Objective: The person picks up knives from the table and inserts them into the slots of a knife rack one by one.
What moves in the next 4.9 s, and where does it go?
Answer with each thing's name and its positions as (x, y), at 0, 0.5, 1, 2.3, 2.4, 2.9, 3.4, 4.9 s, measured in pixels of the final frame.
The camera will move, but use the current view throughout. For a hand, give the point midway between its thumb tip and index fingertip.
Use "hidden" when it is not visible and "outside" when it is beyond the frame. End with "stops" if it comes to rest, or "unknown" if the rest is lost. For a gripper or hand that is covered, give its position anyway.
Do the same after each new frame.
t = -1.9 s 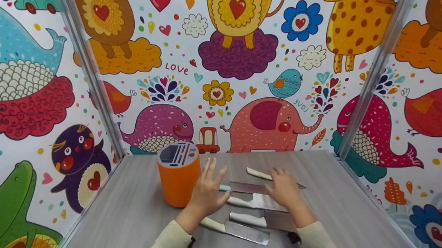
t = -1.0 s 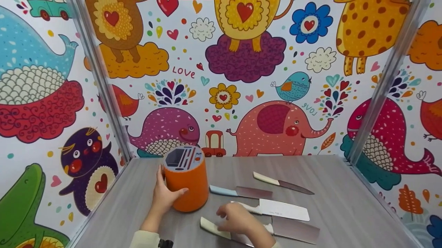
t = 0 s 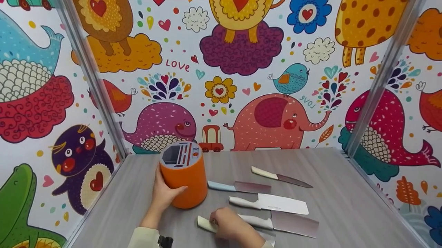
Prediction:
cleaver with pale yellow-green handle: (212, 226) (211, 227) (215, 225) (224, 198) (221, 199) (213, 201) (209, 201) (152, 164)
left hand: (173, 174) (173, 177) (174, 179) (172, 175) (181, 176) (210, 186) (213, 189) (156, 154)
right hand: (214, 233) (216, 231) (215, 227) (221, 191) (219, 192) (211, 195) (209, 197) (199, 185)

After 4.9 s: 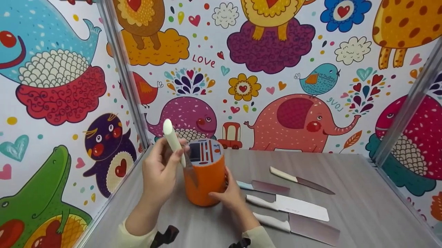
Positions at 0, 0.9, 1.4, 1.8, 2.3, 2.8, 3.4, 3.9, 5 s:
cleaver with pale yellow-green handle: (182, 154) (188, 128) (189, 127) (192, 130) (196, 134) (196, 134) (201, 135) stops
left hand: (182, 146) (191, 117) (188, 117) (194, 125) (199, 133) (199, 134) (188, 160) (193, 172) (195, 172)
right hand: (217, 181) (216, 181) (216, 181) (218, 182) (218, 181) (218, 181) (218, 182) (218, 182) (258, 206)

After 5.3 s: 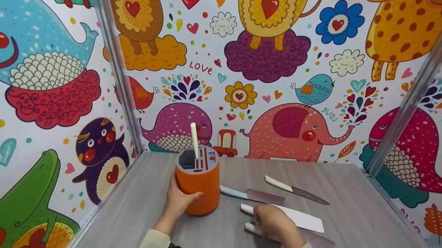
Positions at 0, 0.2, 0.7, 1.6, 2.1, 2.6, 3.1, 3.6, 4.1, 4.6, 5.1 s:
steel cleaver with white handle: (266, 233) (268, 233) (267, 233) (278, 216) (262, 205) (246, 204) (230, 212) (224, 211) (215, 203) (202, 199) (195, 183)
left hand: (189, 180) (189, 181) (189, 180) (189, 181) (187, 179) (197, 176) (229, 193) (229, 194) (211, 185) (196, 179) (187, 165)

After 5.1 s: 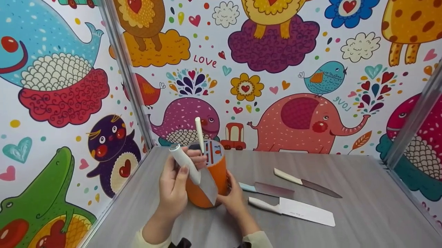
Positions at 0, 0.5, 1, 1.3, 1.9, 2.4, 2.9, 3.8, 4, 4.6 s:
steel cleaver with white handle: (197, 177) (186, 146) (186, 126) (187, 126) (190, 126) (195, 132) (196, 135) (198, 140) (199, 141) (201, 142)
left hand: (188, 160) (176, 123) (176, 100) (176, 99) (183, 101) (192, 112) (194, 118) (198, 132) (200, 135) (186, 139)

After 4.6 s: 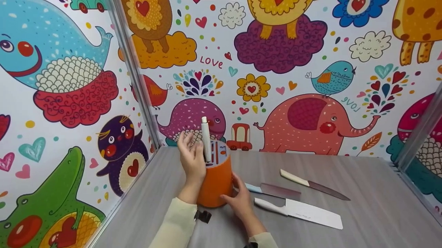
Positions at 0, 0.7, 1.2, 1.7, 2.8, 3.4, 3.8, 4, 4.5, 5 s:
all-white cleaver: (298, 210) (298, 210) (298, 210) (298, 210) (297, 210) (301, 211) (284, 198) (285, 195) (272, 190) (256, 190)
left hand: (192, 140) (198, 169) (202, 171) (202, 171) (202, 171) (202, 170) (202, 171) (201, 171) (199, 167) (205, 172)
right hand: (225, 185) (225, 185) (225, 185) (242, 188) (270, 211) (269, 205) (267, 191) (268, 184) (267, 178) (254, 178)

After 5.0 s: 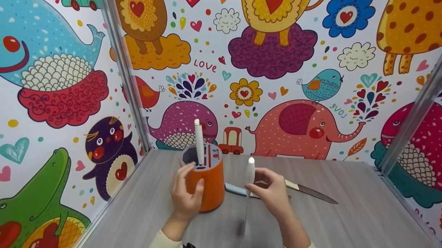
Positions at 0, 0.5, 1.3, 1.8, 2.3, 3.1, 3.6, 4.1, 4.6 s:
all-white cleaver: (249, 193) (233, 201) (226, 201) (218, 197) (214, 195) (208, 177) (201, 146) (200, 135) (204, 137)
left hand: (198, 175) (226, 183) (228, 185) (221, 182) (216, 179) (205, 163) (197, 137) (194, 124) (199, 127)
right hand: (246, 181) (228, 190) (226, 192) (245, 181) (227, 188) (218, 187) stops

